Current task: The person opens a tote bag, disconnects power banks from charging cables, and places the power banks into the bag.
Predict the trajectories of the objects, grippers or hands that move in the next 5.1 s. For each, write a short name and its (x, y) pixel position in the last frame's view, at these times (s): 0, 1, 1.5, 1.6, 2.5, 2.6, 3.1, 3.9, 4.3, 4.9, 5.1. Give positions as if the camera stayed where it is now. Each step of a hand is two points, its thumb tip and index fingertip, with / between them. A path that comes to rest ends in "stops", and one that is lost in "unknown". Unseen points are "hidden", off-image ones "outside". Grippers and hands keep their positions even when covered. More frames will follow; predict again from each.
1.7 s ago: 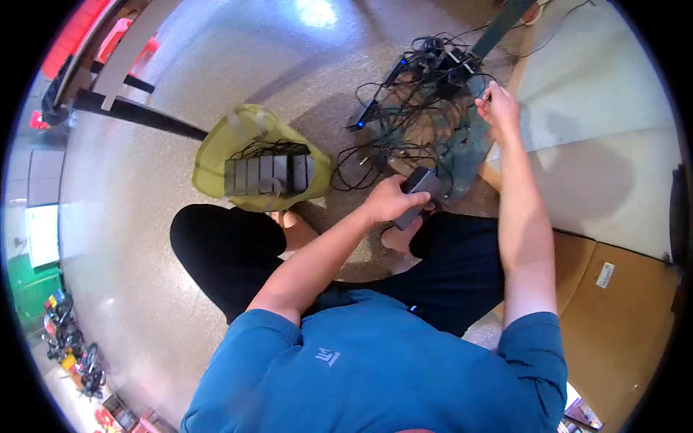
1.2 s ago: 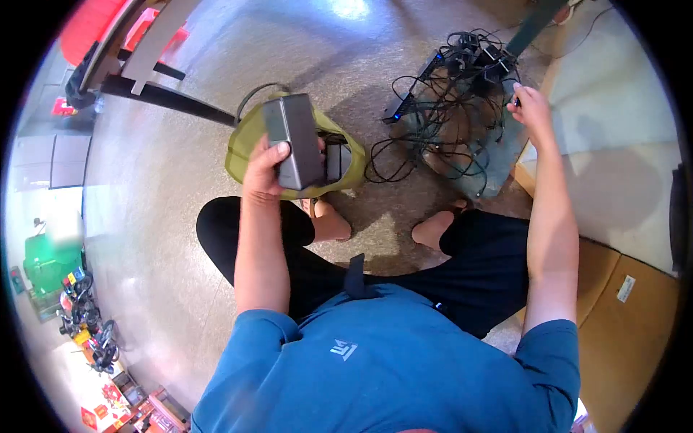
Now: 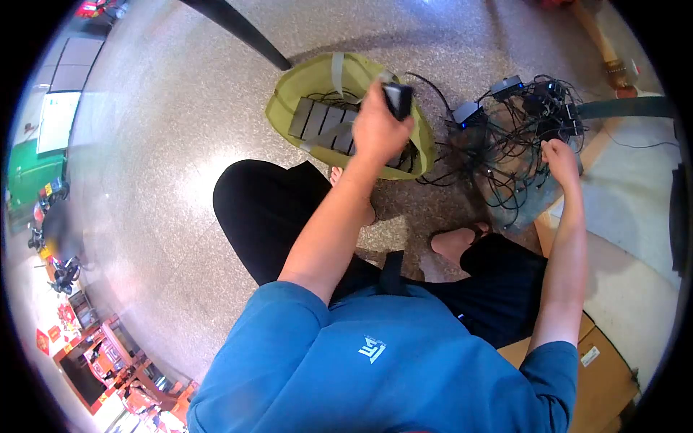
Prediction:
gray power bank: (397, 102) hidden hidden hidden (381, 138) stops
black charging cable: (542, 145) (541, 167) (541, 166) (541, 165) (544, 170) (545, 172) (542, 171) (548, 175) (572, 193) hidden hidden
left hand: (409, 121)/(378, 82) (381, 137)/(372, 129) (381, 131)/(373, 123) (376, 136)/(370, 127) (363, 153)/(350, 152) (363, 157)/(348, 158) (360, 147)/(360, 151) (402, 153)/(394, 145) (413, 136)/(421, 140) (411, 134)/(418, 139) (411, 145)/(415, 148)
right hand: (543, 141)/(547, 154) (541, 164)/(548, 173) (541, 165)/(548, 174) (541, 164)/(548, 173) (544, 169)/(551, 179) (544, 170)/(551, 180) (542, 170)/(549, 180) (548, 174)/(553, 183) (570, 200)/(573, 206) (566, 138)/(575, 133) (567, 132)/(571, 129)

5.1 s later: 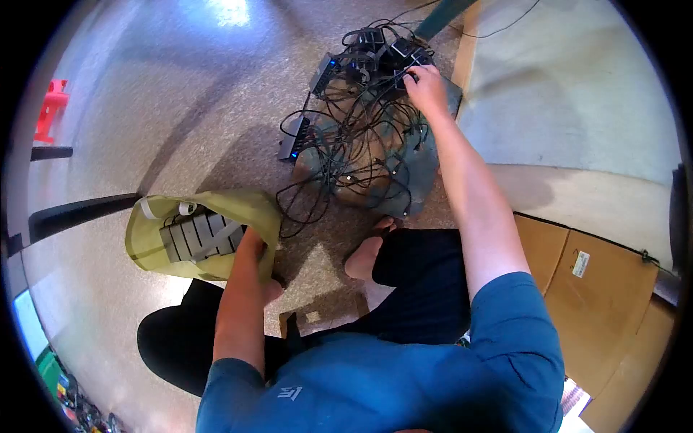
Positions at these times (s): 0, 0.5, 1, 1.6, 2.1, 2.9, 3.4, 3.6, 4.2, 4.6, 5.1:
gray power bank: (398, 83) (403, 98) (384, 137) (360, 193) (270, 286) (185, 313) (242, 241) (251, 225) (253, 210) (258, 213) (253, 209)
black charging cable: (407, 73) (416, 77) (404, 109) (370, 143) (403, 131) hidden hidden hidden hidden hidden hidden
left hand: (264, 207)/(272, 204) (237, 219)/(227, 220) (382, 185)/(351, 150) (380, 204)/(365, 199) (267, 304)/(270, 274) (170, 333)/(172, 296) (234, 234)/(238, 234) (250, 217)/(238, 219) (263, 215)/(246, 216) (263, 217)/(253, 213) (257, 214)/(242, 208)
right hand: (405, 78)/(410, 70) (418, 81)/(425, 81) (406, 112)/(414, 114) (373, 134)/(373, 136) (400, 128)/(408, 130) (223, 281)/(216, 254) (253, 253)/(257, 251) (250, 241)/(254, 239) (270, 243)/(268, 240) (278, 249)/(280, 248) (270, 247)/(273, 247)

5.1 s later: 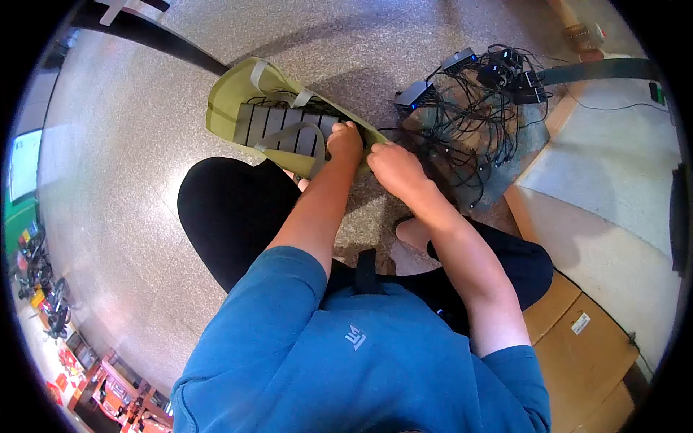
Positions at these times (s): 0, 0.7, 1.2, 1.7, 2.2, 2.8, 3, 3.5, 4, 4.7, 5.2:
olive green tote bag: (291, 118) (290, 116) (292, 114) (293, 111) (294, 110) (287, 101) (285, 101) (299, 103) (294, 130) (284, 115) (293, 100)
gray power bank: (353, 132) (335, 138) stops
left hand: (355, 138)/(343, 126) (333, 144)/(316, 131) (237, 183)/(235, 173) (227, 146)/(229, 137) (206, 136)/(204, 125) (220, 128)/(212, 120) (217, 123)/(213, 110) (214, 100)/(206, 96) (204, 110)/(201, 106) (205, 120)/(205, 108) (433, 115)/(446, 96)
right hand: (379, 164)/(380, 166) (381, 161)/(380, 161) (358, 178)/(356, 178) (360, 182)/(358, 182) (335, 177)/(335, 175) (327, 146)/(332, 141) (308, 88)/(303, 83) (310, 83)/(316, 80) (194, 86)/(224, 84) (283, 103)/(293, 82) (531, 121)/(531, 121)

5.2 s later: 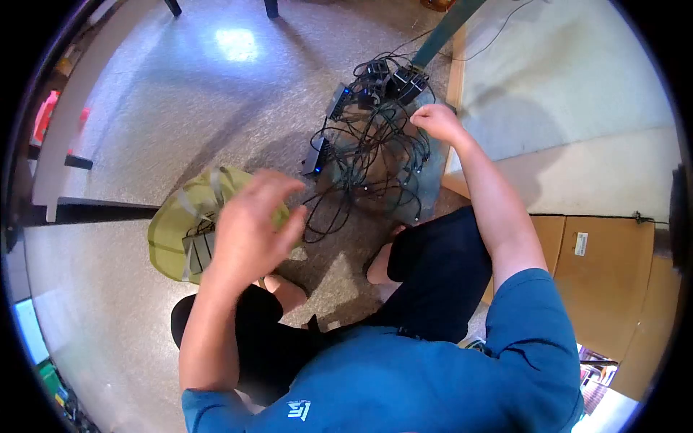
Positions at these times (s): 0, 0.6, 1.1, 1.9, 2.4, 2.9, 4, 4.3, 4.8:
gray power bank: (412, 89) (412, 89) (414, 93) (376, 202) (363, 211) (357, 203) (350, 235) (270, 222) (199, 265)
black charging cable: hidden hidden hidden (383, 163) (377, 171) (372, 153) (410, 117) (417, 131) (410, 139)
left hand: (286, 212)/(286, 191) (314, 219)/(317, 200) (316, 229)/(315, 218) (396, 208)/(374, 187) (385, 219)/(353, 193) (361, 190)/(370, 191) (364, 254)/(340, 225) (271, 245)/(264, 220) (204, 262)/(198, 259)
right hand: (413, 120)/(415, 119) (437, 77)/(440, 68) (415, 95)/(424, 81) (392, 184)/(373, 168) (377, 162)/(370, 171) (370, 149)/(379, 166) (408, 103)/(407, 117) (410, 115)/(419, 130) (408, 141)/(425, 141)

